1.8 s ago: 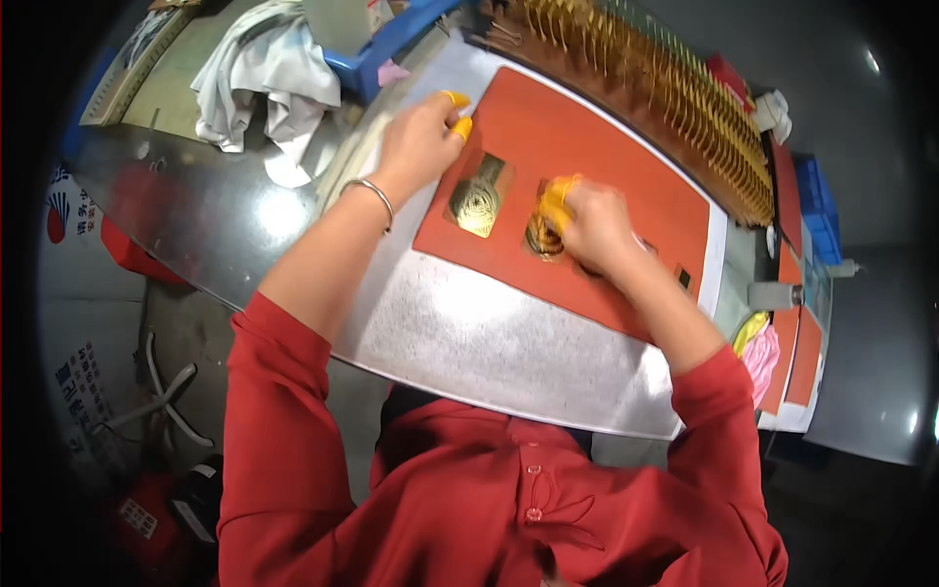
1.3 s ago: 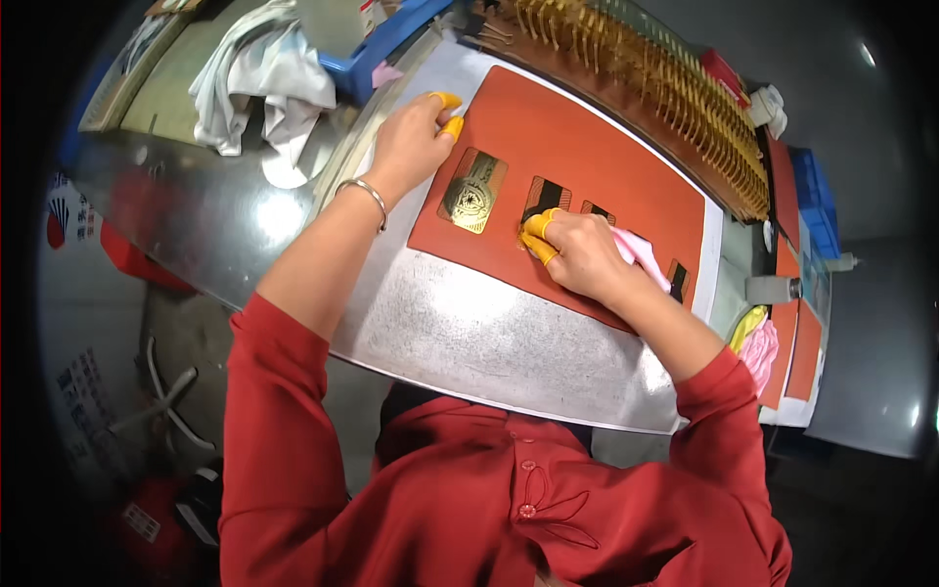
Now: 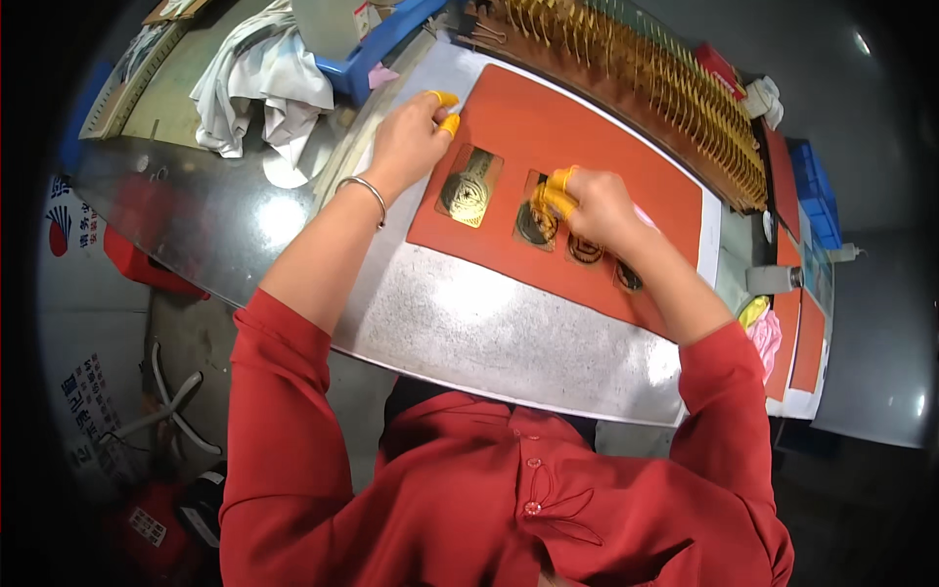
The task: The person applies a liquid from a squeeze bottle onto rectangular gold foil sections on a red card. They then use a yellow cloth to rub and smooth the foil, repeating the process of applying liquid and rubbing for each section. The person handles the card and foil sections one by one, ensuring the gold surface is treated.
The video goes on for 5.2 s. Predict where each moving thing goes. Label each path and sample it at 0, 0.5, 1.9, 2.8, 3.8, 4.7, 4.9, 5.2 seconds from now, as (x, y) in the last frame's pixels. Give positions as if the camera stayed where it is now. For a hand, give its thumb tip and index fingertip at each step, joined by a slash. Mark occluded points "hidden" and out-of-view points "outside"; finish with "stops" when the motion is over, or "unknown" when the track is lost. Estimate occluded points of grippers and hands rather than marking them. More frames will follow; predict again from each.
pink cloth wad with dark rubbing tip: (634, 214) (632, 261) (637, 212) (633, 232) (607, 237) (632, 225) (598, 297) (644, 361)
left hand: (445, 122)/(449, 104) (444, 125)/(446, 109) (444, 123)/(448, 107) (445, 125)/(447, 107) (445, 121)/(446, 105) (442, 122)/(447, 105) (444, 122)/(443, 99) (574, 252)/(588, 173)
right hand: (550, 199)/(552, 191) (544, 260)/(540, 252) (557, 184)/(552, 176) (544, 204)/(546, 195) (509, 235)/(516, 227) (533, 208)/(535, 201) (516, 331)/(517, 325) (652, 329)/(644, 333)

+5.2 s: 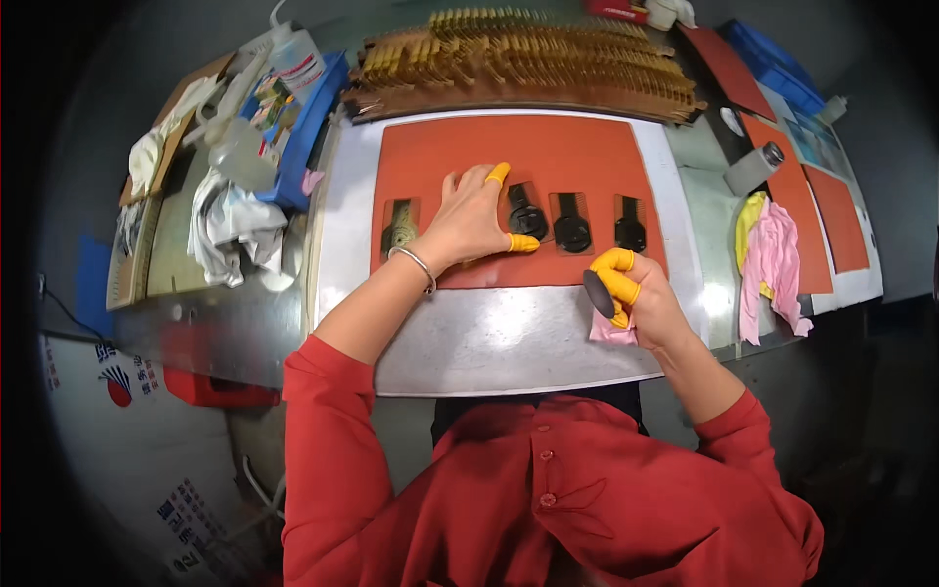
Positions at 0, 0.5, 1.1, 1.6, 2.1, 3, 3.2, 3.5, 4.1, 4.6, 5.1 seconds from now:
pink cloth wad with dark rubbing tip: (607, 311) (623, 301) (501, 261) (320, 107) (280, 111) (551, 97) (616, 211) (603, 230) (606, 247) (606, 213) (609, 238)
left hand: (520, 239)/(499, 167) (565, 280)/(560, 219) (524, 272)/(488, 229) (262, 170)/(215, 173) (273, 157)/(243, 163) (323, 195)/(285, 174) (357, 186)/(335, 167) (376, 193)/(355, 174) (379, 194)/(358, 176) stops
right hand: (601, 277)/(595, 284) (629, 251)/(623, 261) (502, 236)/(490, 236) (298, 75)/(290, 81) (261, 76)/(247, 77) (503, 52)/(494, 63) (545, 207)/(550, 208) (509, 223)/(517, 215) (518, 244)/(520, 238) (514, 215)/(521, 210) (526, 253)/(532, 248)

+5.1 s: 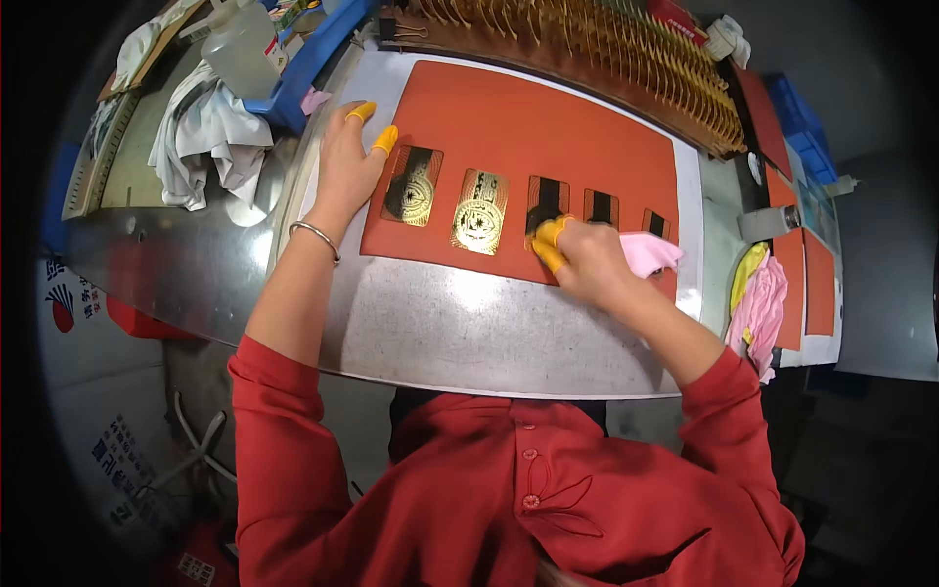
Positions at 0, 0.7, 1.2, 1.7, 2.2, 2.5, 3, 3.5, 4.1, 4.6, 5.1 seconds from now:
pink cloth wad with dark rubbing tip: (634, 252) (640, 248) (652, 237) (657, 248) (647, 205) (645, 211) (650, 202) (646, 219) (632, 244) (651, 207) (620, 231)
right hand: (542, 242)/(548, 238) (552, 243)/(552, 235) (572, 221)/(572, 217) (572, 227)/(570, 222) (559, 185)/(562, 179) (555, 184)/(558, 181) (561, 174)/(564, 170) (561, 192)/(559, 186) (547, 247)/(551, 241) (559, 187)/(563, 183) (532, 231)/(535, 228)

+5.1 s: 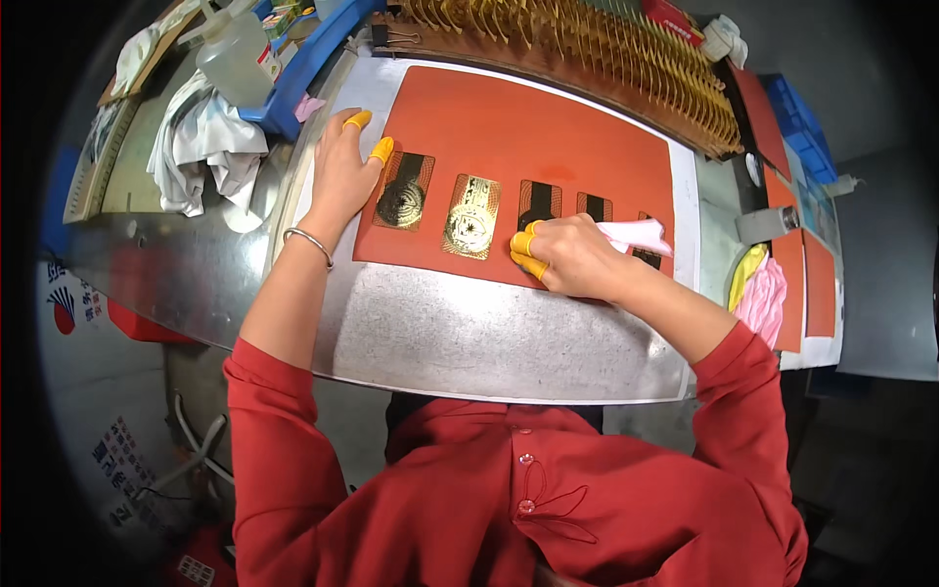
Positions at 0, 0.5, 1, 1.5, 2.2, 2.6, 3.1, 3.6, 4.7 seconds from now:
pink cloth wad with dark rubbing tip: (616, 235) (660, 286) (673, 314) (686, 283) outside (305, 10) outside (307, 4) (636, 238)
translucent squeeze bottle with curved spout: (238, 63) (238, 63) (238, 63) (238, 63) (252, 48) (253, 51) (252, 49) (256, 42) (242, 53)
left hand: (381, 140)/(367, 114) (440, 168)/(421, 120) (526, 253)/(535, 167) (536, 258)/(543, 175) (282, 54)/(233, 52) (279, 59)/(239, 55) (277, 54)/(242, 55) (273, 58)/(239, 54) (385, 117)/(380, 95)
right hand: (527, 235)/(530, 232) (613, 322)/(615, 318) (661, 284)/(660, 284) (672, 236)/(668, 237) outside outside outside outside (617, 226)/(626, 225)

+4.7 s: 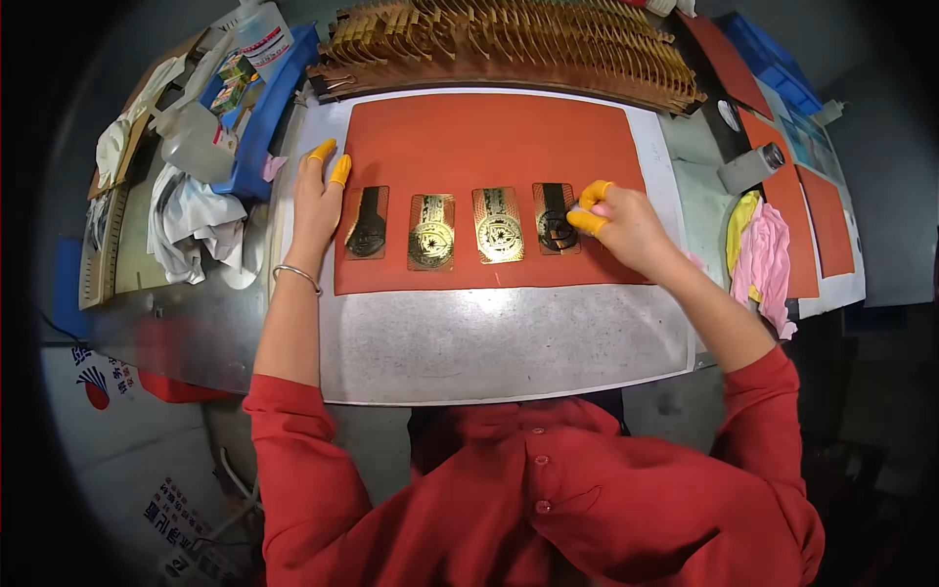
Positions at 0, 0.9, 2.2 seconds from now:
pink cloth wad with dark rubbing tip: (599, 214) (640, 239) (647, 224)
right hand: (575, 208)/(586, 204) (540, 226)/(548, 223) (560, 221)/(563, 215)

